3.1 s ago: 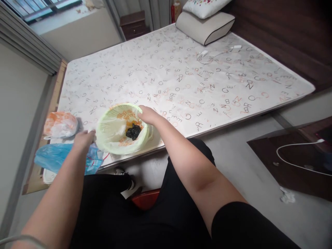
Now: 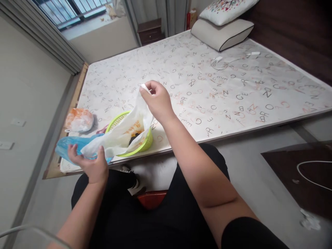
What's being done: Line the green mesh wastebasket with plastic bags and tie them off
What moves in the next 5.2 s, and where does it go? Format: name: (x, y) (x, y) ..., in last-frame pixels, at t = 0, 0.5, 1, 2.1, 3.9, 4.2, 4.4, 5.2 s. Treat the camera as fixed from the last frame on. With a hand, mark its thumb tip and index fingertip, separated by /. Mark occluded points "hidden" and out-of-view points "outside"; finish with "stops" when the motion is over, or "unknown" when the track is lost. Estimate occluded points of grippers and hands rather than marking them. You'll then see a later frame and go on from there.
white plastic bag with dark contents: (127, 133) (114, 141) (116, 138) (124, 135) (120, 142) (121, 142) (123, 143) (125, 142)
left hand: (101, 146)/(78, 144) (92, 138)/(92, 133) (91, 133)/(84, 113) (128, 128)/(132, 129) (120, 126)/(123, 128) (120, 133)/(123, 132) (124, 137)/(123, 134) (120, 135)/(123, 136)
right hand: (140, 86)/(143, 91) (107, 121)/(105, 109) (93, 122)/(99, 125) (106, 107)/(103, 94) (121, 137)/(120, 138) (123, 126)/(122, 128) (122, 136)/(121, 128) (121, 134)/(127, 133)

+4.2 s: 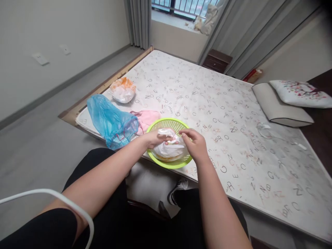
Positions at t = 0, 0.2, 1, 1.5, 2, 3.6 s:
white plastic bag with dark contents: (169, 146) (168, 147) (170, 148) (169, 148) (172, 147) (182, 139)
left hand: (178, 140)/(175, 138) (176, 144)/(174, 139) (171, 139)/(171, 140) (170, 137)/(174, 139) (173, 139)/(176, 139) (175, 158)/(174, 165)
right hand: (181, 134)/(177, 134) (172, 141)/(172, 131) (174, 139)/(176, 140) (172, 128)/(165, 135) (179, 132)/(178, 133) (217, 139)/(220, 139)

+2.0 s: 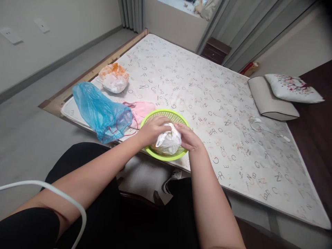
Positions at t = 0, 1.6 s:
white plastic bag with dark contents: (167, 140) (177, 132)
left hand: (168, 132)/(172, 132) (170, 152)/(169, 158)
right hand: (175, 124)/(174, 125) (212, 131)/(215, 131)

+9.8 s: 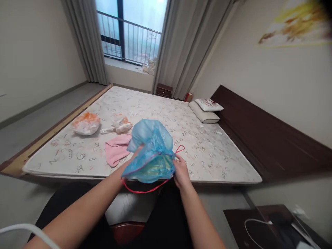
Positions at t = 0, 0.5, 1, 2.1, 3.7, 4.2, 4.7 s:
green mesh wastebasket: (155, 168) (155, 168) (155, 168) (155, 168) (152, 162) (157, 158) (156, 155)
blue drawstring plastic bag: (150, 152) (162, 163) (160, 165) (152, 163) (149, 162) (155, 159) (150, 155)
right hand: (170, 159)/(173, 155) (175, 164)/(175, 160) (178, 160)/(175, 160) (177, 163)/(177, 162) (166, 148)/(167, 150) (175, 142)/(167, 146) (167, 152)/(164, 149)

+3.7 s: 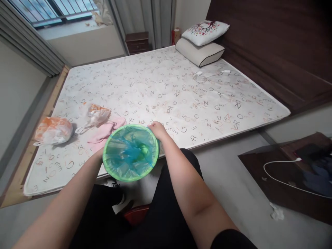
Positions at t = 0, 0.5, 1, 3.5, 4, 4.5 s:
green mesh wastebasket: (131, 153) (134, 147) (132, 144) (121, 146) (124, 143) (121, 143)
blue drawstring plastic bag: (131, 152) (136, 147) (131, 143) (115, 144) (119, 143) (116, 143)
stuffed orange and white plastic bag: (54, 131) (54, 131) (54, 131) hidden hidden (122, 145)
right hand: (148, 126)/(150, 129) (154, 115)/(148, 124) (149, 131)/(145, 129) (131, 135)/(131, 133) (138, 124)/(136, 133) (140, 123)/(138, 120)

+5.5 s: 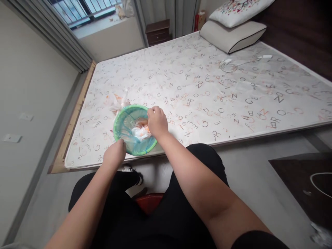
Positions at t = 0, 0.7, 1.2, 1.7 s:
blue drawstring plastic bag: (134, 129) (136, 126) (138, 123) (128, 126)
left hand: (124, 144)/(123, 147) (133, 130)/(131, 122) (117, 128)/(117, 125) (81, 134)/(78, 135)
right hand: (151, 114)/(148, 115) (149, 122)/(146, 120) (159, 102)/(157, 104) (155, 86)/(155, 84)

